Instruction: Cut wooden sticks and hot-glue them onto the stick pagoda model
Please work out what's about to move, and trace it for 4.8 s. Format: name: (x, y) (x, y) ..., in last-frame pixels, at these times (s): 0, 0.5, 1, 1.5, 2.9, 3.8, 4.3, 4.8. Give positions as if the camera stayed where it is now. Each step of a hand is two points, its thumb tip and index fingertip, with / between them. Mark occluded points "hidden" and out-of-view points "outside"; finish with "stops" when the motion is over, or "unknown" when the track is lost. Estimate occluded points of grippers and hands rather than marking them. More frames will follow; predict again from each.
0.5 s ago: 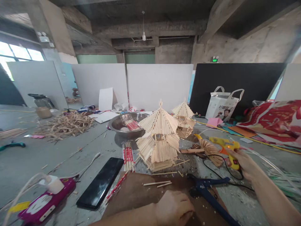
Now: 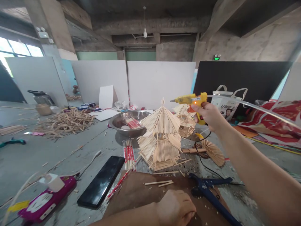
yellow hot glue gun: (194, 101) (186, 99) stops
right hand: (191, 106)/(192, 107) (182, 101)/(184, 103) stops

